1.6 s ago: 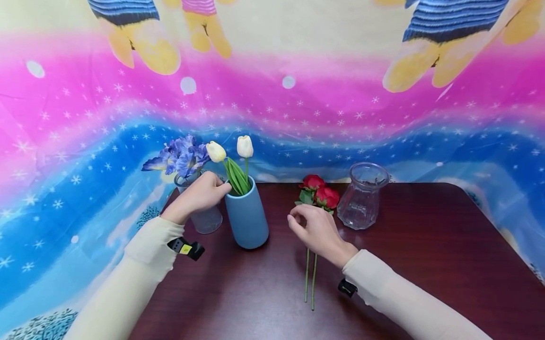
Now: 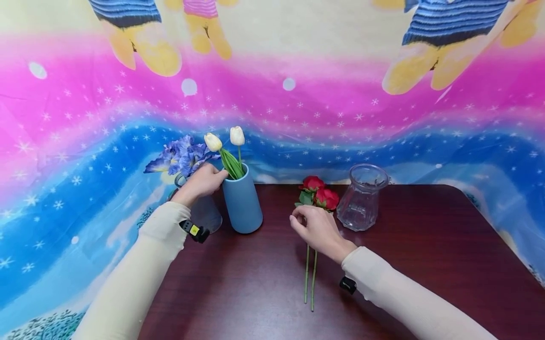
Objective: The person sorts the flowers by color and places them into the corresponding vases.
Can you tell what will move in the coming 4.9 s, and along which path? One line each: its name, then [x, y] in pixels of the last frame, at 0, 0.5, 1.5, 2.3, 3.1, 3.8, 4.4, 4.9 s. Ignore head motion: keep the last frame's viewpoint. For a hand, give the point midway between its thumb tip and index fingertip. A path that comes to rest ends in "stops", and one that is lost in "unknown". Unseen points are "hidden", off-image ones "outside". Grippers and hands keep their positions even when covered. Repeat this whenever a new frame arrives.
left hand: [222, 179] [225, 183] [250, 208] [287, 230] [311, 242] [319, 248] [325, 251] [330, 263]
right hand: [294, 220] [297, 222] [314, 234] [340, 225] [384, 179] [389, 176] [384, 185] [384, 185]

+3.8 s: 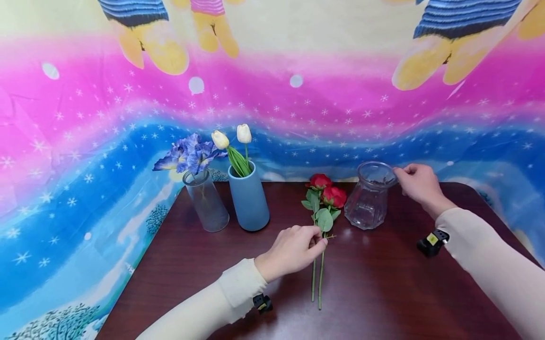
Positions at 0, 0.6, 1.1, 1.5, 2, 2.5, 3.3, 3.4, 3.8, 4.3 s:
faceted clear glass vase: [369, 196] [369, 197] [369, 196] [370, 197] [384, 206] [393, 221] [393, 230] stops
left hand: [326, 246] [333, 250] [338, 261] [340, 264] [341, 267] [342, 269] [337, 257] [335, 255] [326, 247] [315, 248]
right hand: [399, 174] [393, 182] [393, 182] [398, 183] [416, 191] [429, 205] [428, 213] stops

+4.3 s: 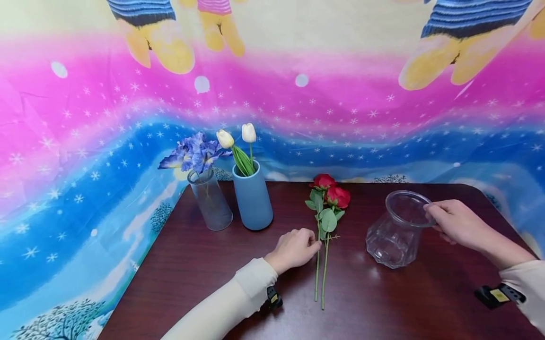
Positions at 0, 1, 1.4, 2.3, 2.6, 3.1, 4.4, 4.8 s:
red rose: [318, 216] [318, 217] [317, 218] [312, 217] [319, 218] [336, 202] [380, 104] [393, 96]
left hand: [318, 248] [318, 251] [318, 251] [311, 251] [316, 256] [328, 250] [385, 171] [400, 157]

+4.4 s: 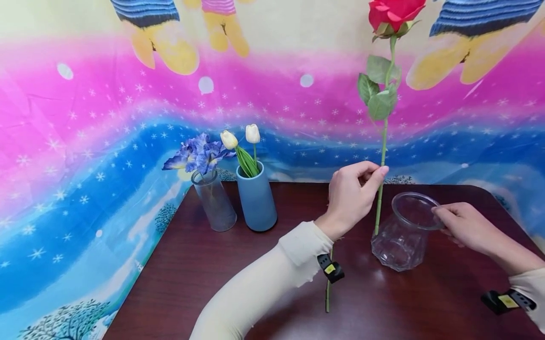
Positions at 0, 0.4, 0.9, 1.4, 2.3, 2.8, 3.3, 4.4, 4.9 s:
red rose: [387, 104] [400, 96] [405, 100] [419, 122] [416, 152] [417, 171] stops
left hand: [392, 173] [408, 158] [417, 160] [420, 180] [413, 207] [412, 211] [405, 207] [349, 218] [338, 241]

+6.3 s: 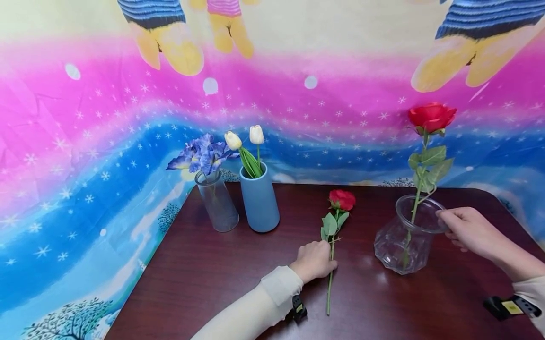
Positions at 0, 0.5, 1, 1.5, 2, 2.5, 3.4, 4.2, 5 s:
red rose: [333, 232] [332, 233] [335, 231] [341, 225] [348, 209] [351, 186] [366, 149] [380, 118] [403, 105]
left hand: [334, 265] [333, 266] [334, 264] [340, 260] [348, 249] [354, 232] [370, 205] [391, 177] [420, 163]

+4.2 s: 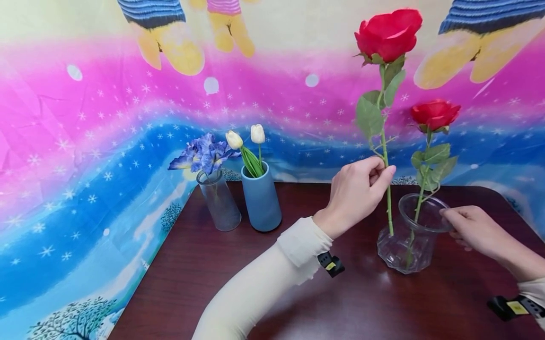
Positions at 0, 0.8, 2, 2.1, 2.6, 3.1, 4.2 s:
red rose: [382, 116] [405, 103] [420, 162] [422, 162] [409, 175] [404, 185] [404, 185]
left hand: [394, 175] [423, 161] [419, 205] [418, 207] [415, 210] [418, 213] [377, 225]

